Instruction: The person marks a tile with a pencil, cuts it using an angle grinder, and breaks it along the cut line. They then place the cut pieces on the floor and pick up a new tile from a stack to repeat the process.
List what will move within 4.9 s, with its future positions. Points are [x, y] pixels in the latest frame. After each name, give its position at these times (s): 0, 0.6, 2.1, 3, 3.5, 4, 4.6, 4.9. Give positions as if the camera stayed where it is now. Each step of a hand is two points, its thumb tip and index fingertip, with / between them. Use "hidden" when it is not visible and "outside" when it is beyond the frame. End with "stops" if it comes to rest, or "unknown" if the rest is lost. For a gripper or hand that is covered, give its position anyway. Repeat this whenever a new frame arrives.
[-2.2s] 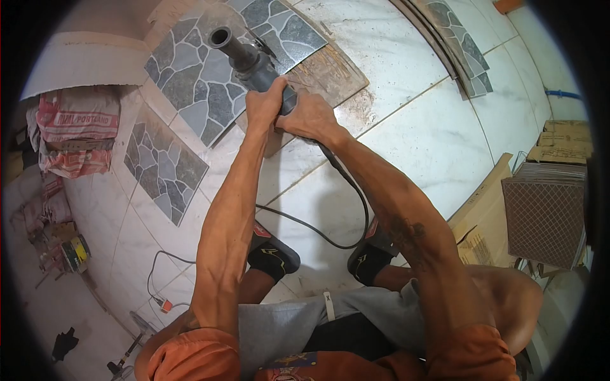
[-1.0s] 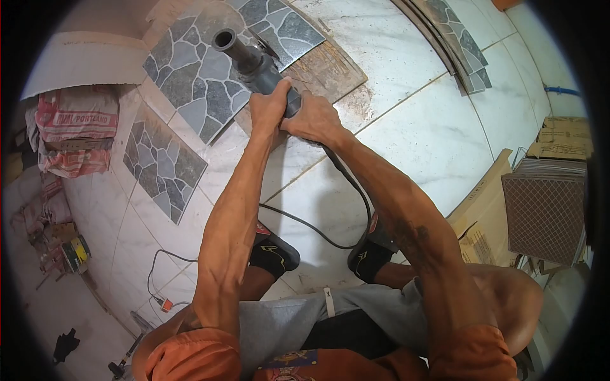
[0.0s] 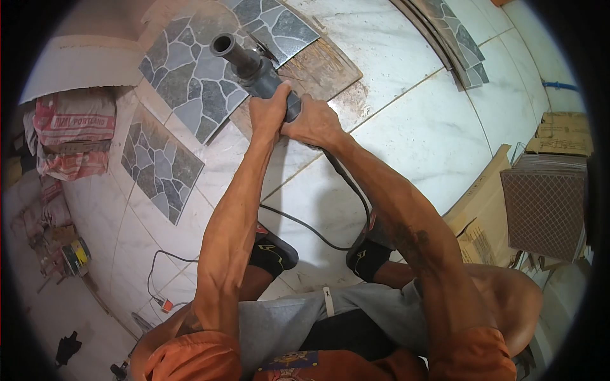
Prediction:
gray corded angle grinder: [262, 81] [265, 84] [277, 96] [207, 50] [181, 13] [177, 10] stops
left hand: [287, 84]/[286, 96] [289, 87]/[289, 97] [301, 99]/[298, 108] [228, 50]/[231, 63] [198, 8]/[200, 20] [193, 5]/[193, 20] stops
right hand: [287, 128]/[307, 108] [289, 131]/[309, 112] [293, 141]/[318, 121] [229, 88]/[252, 70] [200, 37]/[214, 30] [194, 31]/[207, 23] [185, 32]/[208, 23] [185, 32]/[209, 23]

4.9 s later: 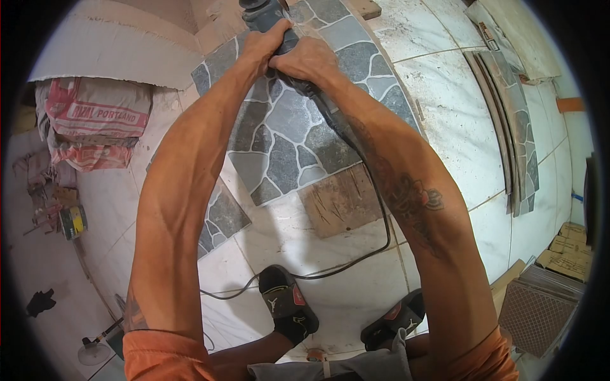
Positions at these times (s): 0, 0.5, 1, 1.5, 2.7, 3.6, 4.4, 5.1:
gray corded angle grinder: [266, 19] [265, 19] [266, 20] [272, 28] [284, 46] [275, 32] [301, 72] [290, 52]
left hand: [292, 23]/[281, 38] [291, 22]/[284, 37] [292, 25]/[282, 41] [298, 33]/[288, 51] [311, 52]/[303, 69] [303, 38]/[292, 55] [328, 81]/[321, 96] [317, 58]/[308, 76]
right hand: [272, 62]/[301, 57] [271, 62]/[299, 55] [277, 63]/[300, 59] [286, 74]/[308, 70] [297, 95]/[320, 91] [287, 81]/[310, 77] [320, 129]/[337, 120] [308, 105]/[325, 98]

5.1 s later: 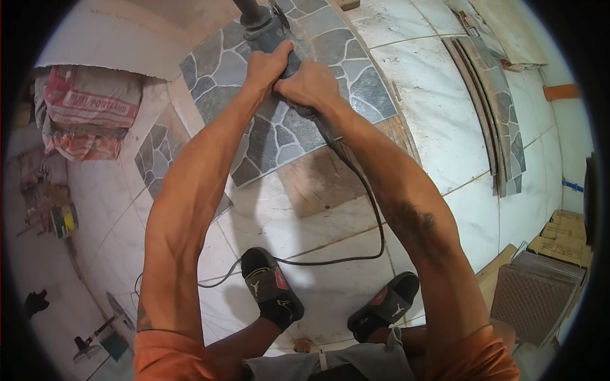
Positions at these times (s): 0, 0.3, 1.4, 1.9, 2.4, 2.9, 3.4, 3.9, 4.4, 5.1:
gray corded angle grinder: [268, 38] [264, 32] [292, 79] [287, 67] [300, 93] [311, 114] [299, 88] [291, 75] [301, 92] [315, 122]
left hand: [293, 43]/[286, 60] [287, 38]/[281, 54] [312, 87]/[304, 102] [310, 75]/[302, 91] [323, 104]/[308, 114] [336, 126]/[320, 132] [323, 97]/[311, 110] [316, 83]/[306, 98] [323, 102]/[311, 113] [339, 133]/[317, 135]
right hand: [284, 85]/[301, 80] [281, 76]/[297, 72] [305, 132]/[330, 119] [301, 120]/[323, 110] [317, 148]/[338, 136] [323, 168]/[345, 155] [317, 144]/[336, 130] [309, 129]/[325, 120] [318, 150]/[337, 138] [331, 178]/[349, 159]

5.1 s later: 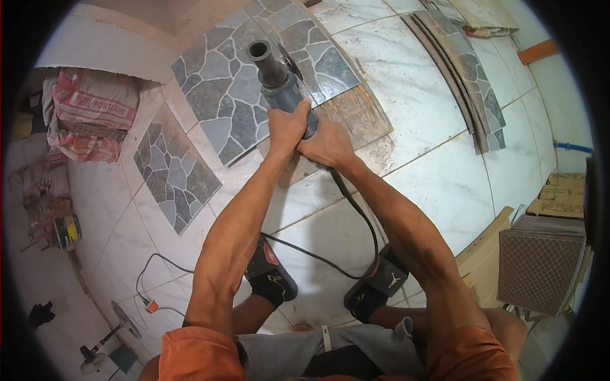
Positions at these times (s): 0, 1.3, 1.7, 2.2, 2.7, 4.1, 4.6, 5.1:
gray corded angle grinder: [285, 96] [295, 111] [301, 121] [291, 104] [300, 120] [306, 129] [311, 137] [313, 139]
left hand: [306, 103]/[290, 111] [318, 118]/[299, 126] [324, 128]/[308, 131] [308, 109]/[303, 124] [324, 126]/[309, 130] [329, 137]/[312, 141] [333, 144]/[313, 146] [336, 148]/[315, 148]
right hand: [301, 141]/[319, 126] [309, 158]/[331, 138] [312, 167]/[336, 150] [303, 146]/[323, 132] [314, 167]/[336, 146] [317, 175]/[339, 160] [321, 181]/[342, 167] [324, 181]/[340, 168]

